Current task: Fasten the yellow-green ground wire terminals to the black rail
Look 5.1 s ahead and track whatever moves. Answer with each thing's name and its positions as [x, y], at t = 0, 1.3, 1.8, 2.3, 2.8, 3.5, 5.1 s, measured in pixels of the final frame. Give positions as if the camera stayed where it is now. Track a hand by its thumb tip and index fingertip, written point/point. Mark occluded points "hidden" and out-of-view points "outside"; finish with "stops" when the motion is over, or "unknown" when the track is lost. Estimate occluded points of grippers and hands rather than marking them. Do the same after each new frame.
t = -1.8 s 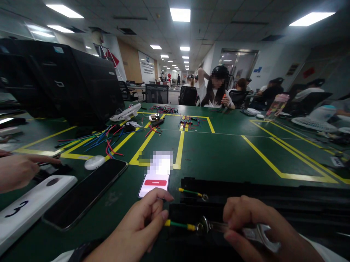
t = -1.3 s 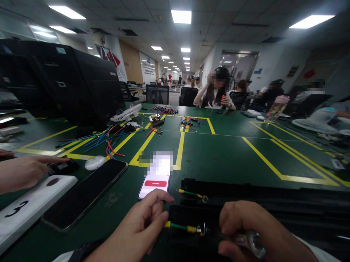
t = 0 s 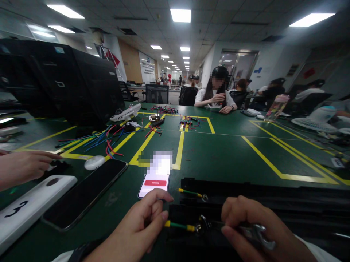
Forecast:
right hand: [229, 226]/[231, 234] [234, 232]/[235, 240] [230, 227]/[235, 231] [229, 229]/[230, 229] [227, 228]/[228, 228] [228, 234]/[226, 235] unknown

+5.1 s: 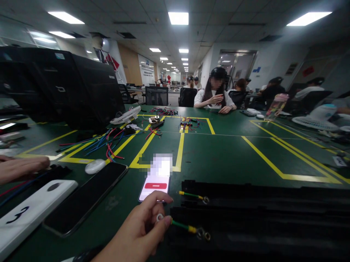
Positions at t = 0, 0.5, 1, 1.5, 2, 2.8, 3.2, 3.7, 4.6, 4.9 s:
silver open-end wrench: hidden hidden hidden [282, 243] [229, 183] [223, 186] [223, 188] [225, 191] [229, 183] [225, 186]

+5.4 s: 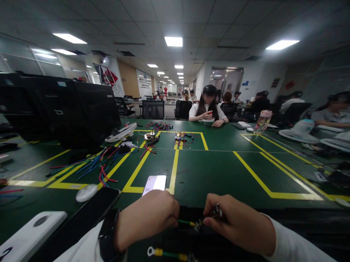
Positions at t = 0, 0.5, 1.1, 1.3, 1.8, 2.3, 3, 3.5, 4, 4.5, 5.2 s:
silver open-end wrench: [211, 215] [210, 216] [216, 206] [212, 214] [209, 218] [210, 221] [213, 213] [211, 219] [217, 204] [210, 218] [211, 210]
right hand: [208, 222]/[209, 220] [208, 222]/[208, 222] [211, 208]/[214, 209] [209, 217]/[211, 215] [207, 223]/[208, 220] [208, 224]/[208, 222] [214, 213]/[213, 213] [212, 223]/[210, 221] [208, 206]/[213, 208] [207, 223]/[209, 219] [207, 211]/[210, 213]

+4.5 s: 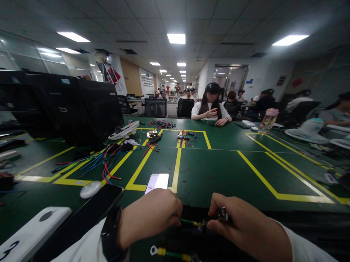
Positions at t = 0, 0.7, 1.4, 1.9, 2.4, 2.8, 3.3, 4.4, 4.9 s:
silver open-end wrench: [214, 218] [216, 211] [214, 216] [214, 218] [219, 213] [214, 216] [219, 211] [213, 218] [219, 211]
right hand: [211, 224]/[213, 219] [212, 212]/[215, 213] [212, 219]/[212, 218] [213, 222]/[212, 223] [220, 220]/[216, 218] [216, 221]/[213, 219] [219, 214]/[218, 216] [216, 223]/[213, 222] [217, 214]/[217, 215]

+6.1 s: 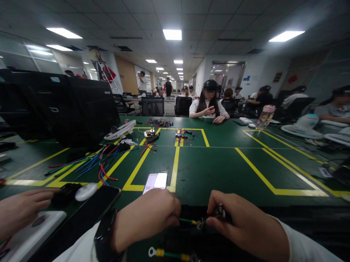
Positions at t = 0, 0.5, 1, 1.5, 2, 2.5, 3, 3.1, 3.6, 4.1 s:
silver open-end wrench: [212, 216] [217, 210] [212, 217] [214, 217] [213, 219] [215, 213] [213, 218] stops
right hand: [213, 220]/[212, 217] [215, 213]/[215, 213] [214, 220]/[211, 219] [214, 219]/[212, 216] [214, 221]/[213, 224] [214, 217]/[214, 215] [215, 221]/[213, 223] [216, 221]/[213, 224] [212, 222]/[213, 219] [214, 218]/[213, 221]

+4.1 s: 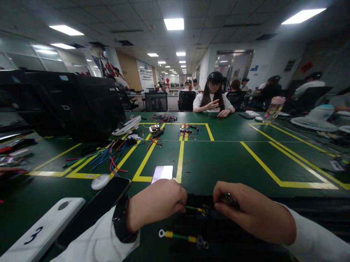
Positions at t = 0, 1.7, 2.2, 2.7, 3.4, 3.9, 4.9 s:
silver open-end wrench: [219, 203] hidden hidden [255, 203] [222, 200] [222, 209] [219, 202]
yellow-green ground wire with ring terminals: [191, 208] [193, 208] [192, 211] [192, 215] [192, 215] [194, 216] [192, 204]
left hand: [183, 206]/[182, 210] [183, 208]/[183, 210] [220, 245]/[209, 241] [183, 254]/[188, 253] [183, 202]/[179, 203] [184, 213]/[178, 209] [184, 204]/[176, 213]

